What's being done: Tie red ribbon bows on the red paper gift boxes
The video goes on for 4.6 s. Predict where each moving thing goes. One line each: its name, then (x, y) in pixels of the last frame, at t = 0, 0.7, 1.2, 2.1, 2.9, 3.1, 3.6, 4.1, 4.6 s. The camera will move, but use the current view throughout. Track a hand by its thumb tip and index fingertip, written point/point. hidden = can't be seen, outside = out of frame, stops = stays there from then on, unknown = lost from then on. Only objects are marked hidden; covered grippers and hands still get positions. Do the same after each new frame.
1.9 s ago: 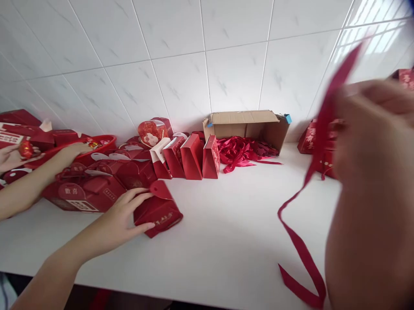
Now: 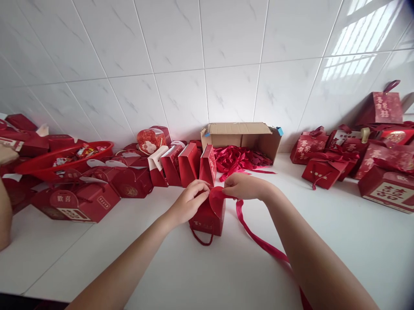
small red gift box with cord handle: (208, 213) (209, 211) (206, 213) (210, 223) (215, 229) stops
red satin ribbon: (249, 231) (255, 236) (234, 195) (223, 234) (229, 211) (227, 213) (215, 218) stops
left hand: (209, 190)/(209, 199) (210, 198)/(212, 186) (192, 196)/(200, 182) (189, 189)/(195, 191) (191, 188)/(192, 191) (204, 200)/(199, 210) (182, 214)/(170, 222) (177, 212)/(163, 221) (185, 220)/(178, 218)
right hand: (224, 195)/(234, 195) (219, 163)/(220, 172) (281, 135)/(261, 147) (198, 196)/(200, 204) (227, 206)/(233, 212) (224, 211)/(233, 217) (251, 218)/(261, 227) (258, 214)/(268, 226) (259, 213)/(281, 219)

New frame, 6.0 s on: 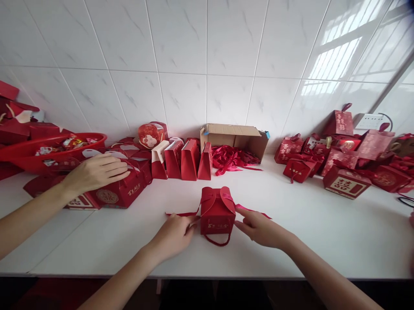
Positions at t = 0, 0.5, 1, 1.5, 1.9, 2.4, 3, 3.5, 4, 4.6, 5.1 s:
red satin ribbon: (218, 199) (215, 193) (214, 193) (217, 193) (219, 193) (218, 178) (216, 176) (217, 177) (217, 174) (217, 172) (215, 196)
left hand: (197, 228)/(204, 228) (185, 197)/(186, 194) (163, 179)/(164, 178) (199, 134)/(200, 132) (210, 131)/(214, 130) (229, 151)/(213, 145) (210, 151)/(210, 147) (210, 159)/(206, 150) (213, 160)/(216, 168) (190, 183)/(193, 173) (180, 195)/(179, 197)
right hand: (236, 223)/(230, 214) (245, 203)/(246, 196) (261, 183)/(258, 182) (249, 135)/(247, 135) (244, 124)/(243, 132) (227, 150)/(220, 154) (229, 160)/(216, 162) (233, 160)/(225, 160) (232, 167)/(220, 169) (257, 164)/(250, 167) (247, 189)/(243, 187)

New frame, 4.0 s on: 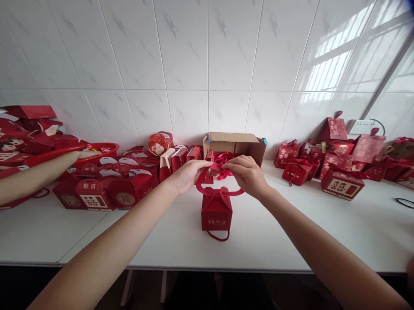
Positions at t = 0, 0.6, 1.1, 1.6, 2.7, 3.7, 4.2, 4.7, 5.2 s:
red satin ribbon: (218, 174) (218, 173) (217, 195) (216, 195) (216, 199) (220, 190) (213, 191) (212, 183) (212, 192)
left hand: (214, 162)/(217, 168) (196, 181)/(198, 173) (187, 194)/(185, 197) (210, 194)/(203, 199) (206, 195)/(201, 195) (214, 182)/(210, 180) (206, 190)/(204, 200) (222, 166)/(222, 172) (209, 186)/(204, 190)
right hand: (230, 167)/(221, 170) (252, 165)/(247, 168) (245, 188)/(243, 188) (229, 195)/(236, 202) (230, 197)/(233, 210) (216, 188)/(215, 191) (215, 188)/(215, 192) (209, 196)/(211, 201) unknown

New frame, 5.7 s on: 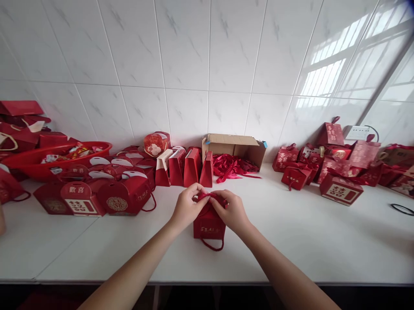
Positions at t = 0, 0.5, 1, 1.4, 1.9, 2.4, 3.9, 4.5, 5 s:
small red gift box with cord handle: (209, 221) (210, 222) (210, 223) (211, 227) (215, 233) (216, 235) stops
red satin ribbon: (209, 197) (211, 199) (216, 202) (217, 203) (213, 214) (216, 211) (213, 218) (217, 215) (216, 216)
left hand: (209, 196)/(205, 196) (210, 196)/(207, 198) (212, 202)/(210, 204) (215, 203)/(215, 207) (215, 207)/(211, 210) (210, 207)/(211, 209) (214, 202)/(206, 208) (221, 207)/(216, 209) (223, 212)/(217, 214)
right hand: (213, 199)/(209, 196) (211, 199)/(209, 206) (216, 195)/(215, 206) (218, 200)/(213, 209) (229, 222)/(223, 207) (221, 200)/(216, 196) (228, 222)/(209, 228) (229, 212)/(223, 210) (228, 210)/(236, 206)

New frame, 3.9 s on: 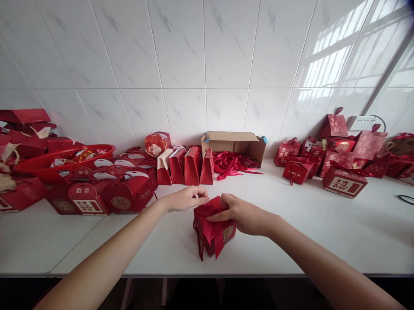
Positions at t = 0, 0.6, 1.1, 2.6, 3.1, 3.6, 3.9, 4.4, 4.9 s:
small red gift box with cord handle: (215, 229) (215, 232) (217, 232) (212, 232) (223, 221) (218, 233) (217, 235) stops
red satin ribbon: (212, 214) (216, 211) (216, 212) (216, 210) (221, 208) (220, 211) (220, 212) (220, 217) (270, 154)
left hand: (212, 198)/(205, 204) (219, 203)/(215, 205) (221, 207)/(216, 210) (218, 212)/(218, 208) (220, 210)/(218, 209) (220, 211)/(218, 211) (219, 209)/(216, 212) (218, 220)/(214, 214) (201, 194)/(207, 202)
right hand: (227, 218)/(208, 223) (227, 208)/(221, 205) (226, 206)/(234, 201) (217, 228)/(217, 235) (203, 232)/(198, 238) (226, 207)/(225, 205) (225, 202)/(228, 209) (230, 198)/(233, 208) (238, 253)/(229, 194)

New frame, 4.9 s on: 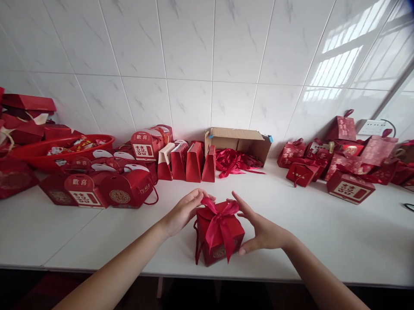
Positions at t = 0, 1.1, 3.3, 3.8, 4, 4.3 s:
small red gift box with cord handle: (220, 234) (276, 161) stops
row of red paper gift bags: (187, 161) (188, 161) (297, 200) (298, 201) (302, 200) (317, 202)
red satin ribbon: hidden hidden (209, 182) (197, 175) (194, 174) (194, 174)
left hand: (204, 192)/(210, 200) (174, 168)/(162, 162) (236, 227)/(243, 205) (206, 183)/(198, 176) (200, 181)/(192, 175) (200, 181)/(192, 174)
right hand: (242, 256)/(234, 193) (227, 198)/(231, 180) unknown

